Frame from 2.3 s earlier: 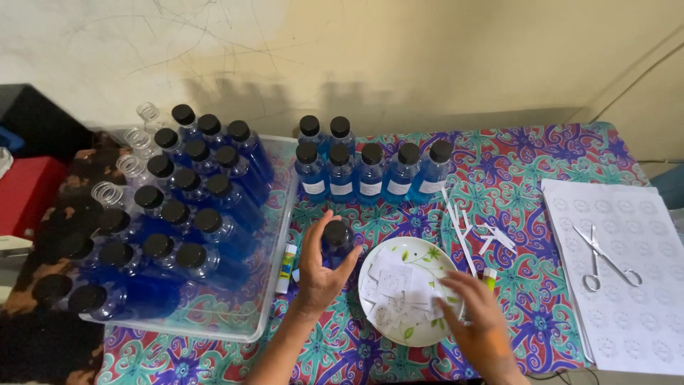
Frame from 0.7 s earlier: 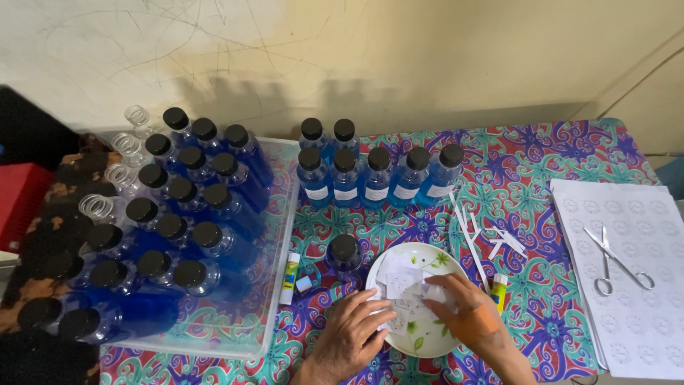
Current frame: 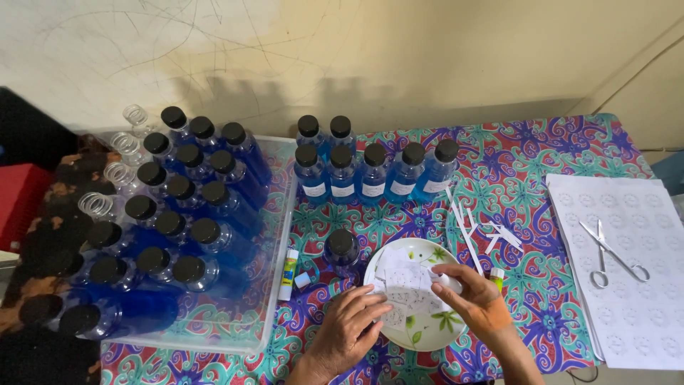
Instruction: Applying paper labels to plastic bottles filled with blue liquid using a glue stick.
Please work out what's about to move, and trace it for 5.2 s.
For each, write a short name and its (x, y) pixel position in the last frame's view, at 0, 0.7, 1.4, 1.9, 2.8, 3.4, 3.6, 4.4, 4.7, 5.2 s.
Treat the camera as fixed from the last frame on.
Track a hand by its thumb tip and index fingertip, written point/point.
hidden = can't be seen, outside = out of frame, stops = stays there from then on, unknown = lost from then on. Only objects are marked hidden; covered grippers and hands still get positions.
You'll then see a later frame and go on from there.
small white paper label: (438, 280) (432, 272) (415, 277) (404, 281) (421, 286) (390, 283) (387, 282) (396, 278) stops
yellow and white glue stick: (496, 281) (496, 281) (496, 281) (496, 281) (496, 281) (492, 290) (499, 287) (432, 292) (426, 291) (428, 288)
left hand: (380, 320)/(390, 304) (388, 309)/(390, 276) (406, 286)/(405, 283) (389, 283)/(391, 283) (413, 301)/(430, 289) (377, 288)/(391, 277) (379, 288)/(391, 302) (394, 292)/(406, 275) (393, 290)/(405, 267) (394, 291)/(410, 279)
right hand: (435, 289)/(433, 274) (444, 268)/(429, 264) (428, 279)/(413, 267) (419, 296)/(418, 268) (431, 294)/(424, 292) (484, 285)/(507, 269) (494, 282)/(505, 260) (430, 299)/(444, 288) (424, 300)/(439, 287) (427, 296)/(440, 280)

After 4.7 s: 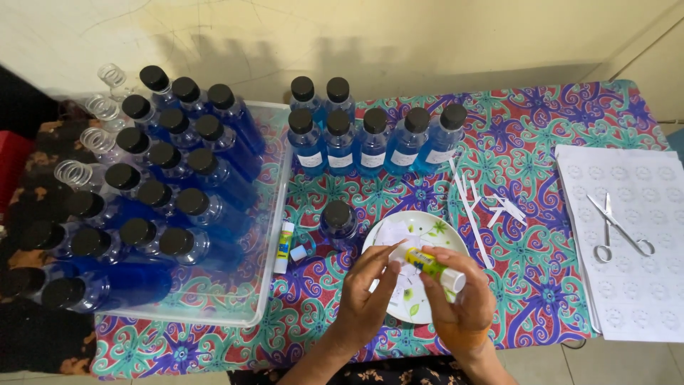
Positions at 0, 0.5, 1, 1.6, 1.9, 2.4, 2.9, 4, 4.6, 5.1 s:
yellow and white glue stick: (431, 266) (432, 262) (416, 271) (429, 265) (430, 262) (426, 265) (427, 264) (407, 283) (409, 273) (410, 273)
left hand: (394, 265)/(408, 241) (395, 266)/(412, 253) (395, 264)/(410, 255) (388, 264)/(407, 245) (387, 263)/(406, 248) (380, 266)/(396, 250) (380, 263)/(397, 249) (354, 257)/(395, 236) (355, 260)/(395, 243) (357, 261)/(397, 242)
right hand: (426, 275)/(443, 262) (429, 270)/(444, 254) (411, 280)/(426, 264) (425, 274)/(440, 255) (427, 271)/(440, 254) (423, 269)/(432, 255) (421, 269)/(430, 253) (398, 286)/(405, 272) (403, 277)/(410, 262) (404, 277)/(410, 262)

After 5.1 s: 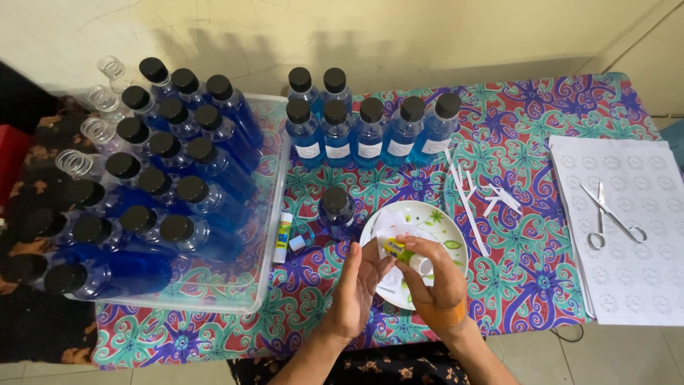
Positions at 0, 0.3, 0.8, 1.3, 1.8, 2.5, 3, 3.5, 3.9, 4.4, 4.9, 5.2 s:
yellow and white glue stick: (406, 255) (402, 263) (409, 268) (411, 267) (413, 257) (405, 255) (437, 239) (421, 249) (415, 261) (405, 266) (400, 263) (399, 255)
left hand: (354, 246)/(394, 228) (352, 245)/(394, 232) (374, 252)/(390, 236) (371, 263)/(377, 244) (374, 255)/(389, 239) (382, 253)/(401, 249) (378, 255)/(397, 244) (376, 252)/(392, 236) (374, 250)/(392, 232) (363, 248)/(389, 224) (359, 247)/(391, 229) (367, 256)/(387, 232)
right hand: (400, 262)/(406, 247) (396, 270)/(401, 254) (402, 273)/(409, 261) (404, 271)/(412, 256) (407, 262)/(414, 248) (400, 263)/(407, 245) (432, 246)/(445, 230) (415, 255)/(422, 240) (408, 268)/(418, 254) (399, 274)/(405, 258) (396, 271)/(400, 254) (397, 263)/(401, 248)

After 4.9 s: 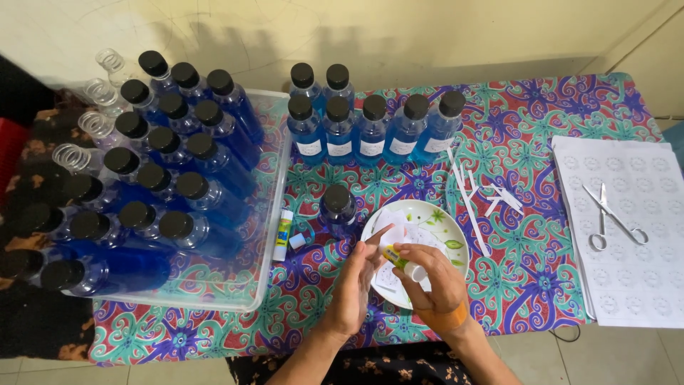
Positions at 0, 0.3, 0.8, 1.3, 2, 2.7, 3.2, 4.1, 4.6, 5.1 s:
black-capped bottle of blue liquid: (340, 211) (340, 211) (340, 211) (340, 211) (340, 211) (340, 211) (334, 220) (357, 227) stops
small white paper label: (387, 235) (384, 239) (381, 242) (383, 241) (395, 268) (435, 241) (454, 249) (376, 245) (379, 247) (370, 243)
yellow and white glue stick: (403, 262) (401, 254) (400, 249) (499, 214) (500, 230) stops
left hand: (360, 245)/(392, 228) (368, 255)/(389, 230) (379, 247)/(396, 233) (371, 248)/(390, 233) (383, 255)/(397, 222) (335, 242)/(298, 209) (335, 227)/(343, 204) (345, 228)/(362, 204) (350, 233)/(360, 204) (354, 242)/(352, 201)
right hand: (397, 270)/(402, 253) (398, 262)/(403, 247) (392, 256)/(399, 240) (488, 224)/(501, 226) (404, 249)/(392, 233) (446, 239)/(439, 239) (470, 244)/(461, 244) (395, 240)/(390, 241) (398, 242)/(393, 245) (388, 239)/(383, 240)

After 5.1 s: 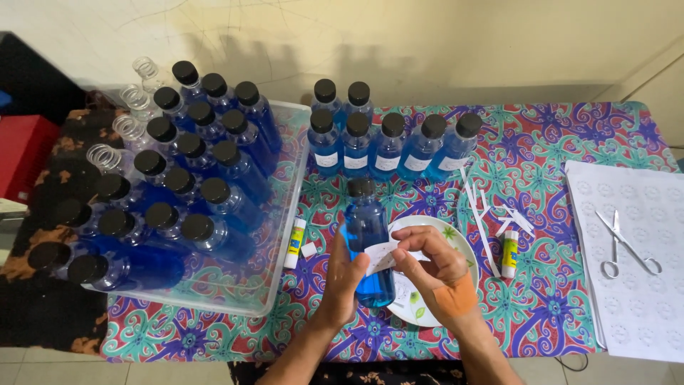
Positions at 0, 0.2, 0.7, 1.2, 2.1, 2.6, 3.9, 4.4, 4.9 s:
small white paper label: (381, 257) (381, 255) (380, 253) (377, 250) (371, 252) (370, 249) (365, 246) (368, 245) (376, 249)
left hand: (366, 255)/(364, 214) (371, 258)/(366, 219) (369, 253)/(369, 217) (366, 249)/(371, 220) (362, 248)/(369, 219) (358, 245)/(369, 222) (354, 245)/(361, 216) (359, 247)/(355, 215) (365, 254)/(352, 216)
right hand: (398, 254)/(393, 255) (398, 253)/(395, 256) (398, 249)/(395, 253) (396, 248)/(394, 251) (389, 253)/(384, 245) (398, 252)/(385, 233) (369, 279)/(375, 227) (370, 282)/(381, 232) (376, 285)/(386, 233)

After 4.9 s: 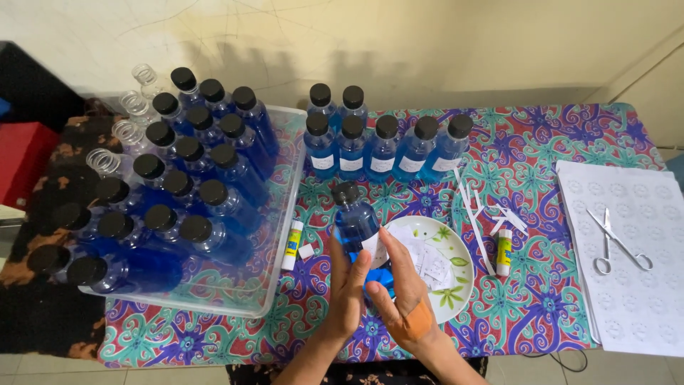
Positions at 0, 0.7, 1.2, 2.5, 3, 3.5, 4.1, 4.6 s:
black-capped bottle of blue liquid: (362, 240) (360, 240) (356, 241) (365, 255) (363, 261) (358, 260) (360, 249) (349, 246)
small white paper label: (373, 249) (372, 243) (367, 247) (370, 265) (366, 265) (361, 265) (363, 255) (350, 248)
left hand: (362, 255)/(349, 218) (348, 252)/(352, 218) (342, 253)/(350, 222) (353, 258)/(364, 232) (369, 333)/(347, 257) (372, 315)/(348, 255) (366, 283)/(351, 238) (352, 312)/(328, 241)
right hand: (373, 284)/(382, 233) (364, 297)/(362, 244) (367, 305)/(355, 259) (375, 309)/(380, 247) (389, 319)/(377, 256) (385, 317)/(376, 260) (378, 291)/(372, 240) (373, 296)/(365, 251)

